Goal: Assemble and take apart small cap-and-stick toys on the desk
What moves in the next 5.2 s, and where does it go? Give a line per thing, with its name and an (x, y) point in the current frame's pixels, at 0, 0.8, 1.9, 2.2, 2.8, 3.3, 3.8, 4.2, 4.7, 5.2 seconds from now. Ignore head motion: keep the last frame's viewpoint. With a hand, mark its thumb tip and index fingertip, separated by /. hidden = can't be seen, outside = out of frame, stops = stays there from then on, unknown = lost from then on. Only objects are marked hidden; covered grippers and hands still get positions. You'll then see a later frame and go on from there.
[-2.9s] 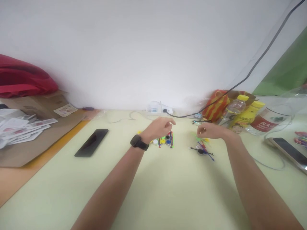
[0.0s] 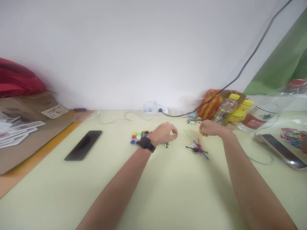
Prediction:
yellow cap: (203, 133) (181, 123) (179, 136) stops
red cap: (199, 146) (199, 146) (199, 146) (198, 146) (189, 124) (181, 122) (176, 140) stops
white cap: hidden hidden hidden hidden (192, 146) (192, 146) (192, 146) (192, 146) (190, 145) (191, 137)
yellow stick: (202, 132) (183, 121) (190, 137) stops
red stick: (199, 142) (199, 142) (199, 142) (199, 142) (189, 122) (183, 121) (188, 135) stops
white stick: hidden hidden hidden hidden (188, 147) (188, 147) (188, 147) (188, 147) (189, 146) (190, 138)
left hand: (177, 136)/(177, 137) (184, 129)/(185, 126) (178, 137)/(178, 136) (179, 137)/(179, 137) (185, 126)/(186, 122) (181, 129)/(182, 129) (176, 144)/(177, 144) (176, 139)/(178, 137) (178, 139)/(180, 136) (179, 133)/(180, 129)
right hand: (203, 134)/(202, 134) (183, 127)/(183, 127) (203, 148)/(200, 146) (204, 149)/(201, 146) (191, 129)/(189, 128) (182, 126)/(182, 127) (188, 135)/(191, 134) (200, 150)/(200, 151) (193, 149)/(192, 147) (190, 142)/(192, 142)

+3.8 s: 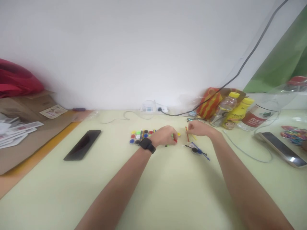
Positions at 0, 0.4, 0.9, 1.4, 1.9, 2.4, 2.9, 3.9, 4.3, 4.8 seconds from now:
white cap: (191, 145) (191, 145) (190, 144) (190, 136) (181, 122) (179, 125) (182, 135) (179, 138) stops
black cap: (194, 149) (194, 149) (194, 149) (194, 149) (194, 149) (194, 149) (194, 149) (194, 149) (193, 148) (186, 130)
blue cap: (200, 151) (200, 151) (200, 151) (200, 151) (200, 151) (200, 151) (200, 151) (200, 151) (200, 151) (189, 139)
white stick: (188, 145) (188, 145) (188, 145) (189, 137) (181, 120) (182, 122) (186, 128) (187, 137) stops
black stick: (196, 149) (196, 149) (196, 149) (196, 149) (196, 149) (196, 149) (196, 149) (196, 149) (193, 148) (188, 132)
blue stick: (201, 152) (201, 152) (201, 152) (201, 152) (201, 152) (201, 152) (201, 152) (201, 152) (201, 152) (190, 142)
left hand: (175, 143)/(176, 143) (176, 138)/(177, 136) (177, 138)/(180, 135) (178, 132)/(180, 128) (184, 127)/(183, 125) (181, 128)/(184, 125) (183, 139)/(185, 138) (180, 139)/(180, 135) (178, 136)/(179, 130) (188, 133)/(185, 132)
right hand: (188, 134)/(190, 133) (199, 149)/(199, 150) (192, 148)/(191, 146) (189, 141)/(191, 141) (179, 125)/(185, 126) (182, 127)/(182, 126) (184, 131)/(183, 129) (193, 145)/(195, 142) (195, 154)/(194, 148) (187, 133)/(187, 132)

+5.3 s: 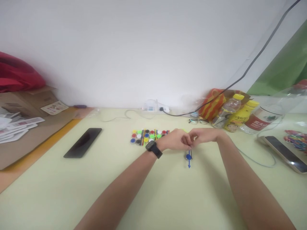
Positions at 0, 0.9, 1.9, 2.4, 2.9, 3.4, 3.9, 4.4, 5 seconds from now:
black cap: (188, 142) (178, 136) (175, 144) (175, 144) (175, 144) hidden hidden hidden (176, 141)
blue cap: (189, 157) (189, 157) (186, 155) (184, 127) (182, 124) (184, 139) (184, 144) (183, 142) (183, 142)
black stick: (190, 148) (186, 129) hidden hidden (190, 138) (190, 137) (189, 137) (189, 137) hidden
blue stick: (189, 158) (189, 158) (185, 155) (184, 127) (183, 123) (187, 125) (187, 131) (183, 137) (185, 138)
left hand: (191, 150)/(190, 148) (182, 138)/(184, 136) (176, 137)/(177, 135) (187, 129)/(184, 127) (185, 128)/(185, 127) (184, 144)/(186, 142) (184, 148)/(187, 144) (178, 147)/(180, 137) (184, 147)/(182, 139)
right hand: (192, 149)/(190, 148) (185, 130)/(183, 129) (190, 163)/(190, 155) (184, 129)/(183, 127) (186, 127)/(183, 125) (184, 132)/(183, 131) (186, 135)/(187, 133) (183, 135)/(189, 131) (183, 137)/(185, 133)

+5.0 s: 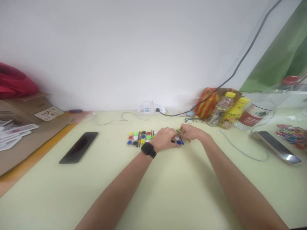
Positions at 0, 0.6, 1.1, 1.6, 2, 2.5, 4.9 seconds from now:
left hand: (180, 146)/(179, 139) (175, 145)/(175, 135) (173, 140)/(173, 135) (173, 138)/(172, 138) (174, 140)/(174, 138) (174, 141)/(173, 138) unknown
right hand: (180, 137)/(182, 133) (180, 139)/(180, 135) (179, 136)/(180, 134) (177, 137)/(176, 137) (177, 135)/(174, 134) (177, 141)/(174, 133) (188, 139)/(187, 137)

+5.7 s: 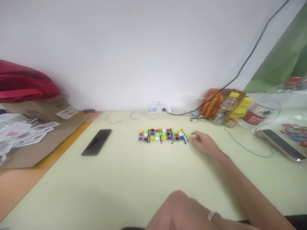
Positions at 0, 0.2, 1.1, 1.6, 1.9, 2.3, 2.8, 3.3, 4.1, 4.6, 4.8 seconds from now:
left hand: (154, 139)/(150, 140) (151, 131)/(148, 134) (124, 128)/(120, 138) (122, 133)/(124, 122) (117, 135)/(124, 131) (128, 133)/(131, 129) (132, 135)/(135, 130) (129, 132)/(134, 132) stops
right hand: (193, 138)/(191, 136) (193, 138)/(191, 136) (194, 138)/(191, 135) (198, 131)/(207, 137) (193, 134)/(200, 139) (193, 135)/(193, 131) (193, 137)/(193, 129) stops

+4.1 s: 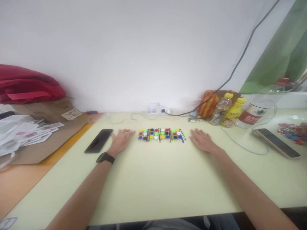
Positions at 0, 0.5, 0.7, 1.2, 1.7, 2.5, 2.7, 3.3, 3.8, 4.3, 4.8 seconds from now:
blue cap: (180, 137) (180, 137) (180, 137) (180, 137) (180, 137) (180, 137) (177, 141) (168, 156) (166, 156) (167, 155) (167, 153)
left hand: (131, 132)/(135, 132) (131, 132)/(135, 132) (131, 132)/(136, 132) (131, 131)/(135, 132) (132, 133)/(135, 133) (133, 130)/(135, 127) (144, 135)/(146, 134) (165, 161)/(170, 155) (165, 159)/(168, 156) (164, 161)/(168, 159) (163, 160)/(168, 156)
right hand: (191, 137)/(191, 131) (191, 137)/(191, 131) (191, 137)/(191, 131) (191, 138)/(191, 131) (191, 138)/(191, 132) (184, 138)/(181, 138) (181, 138)/(179, 139) (183, 141)/(186, 143) (185, 141)/(187, 144) (187, 139)/(188, 143) (188, 135)/(189, 140)

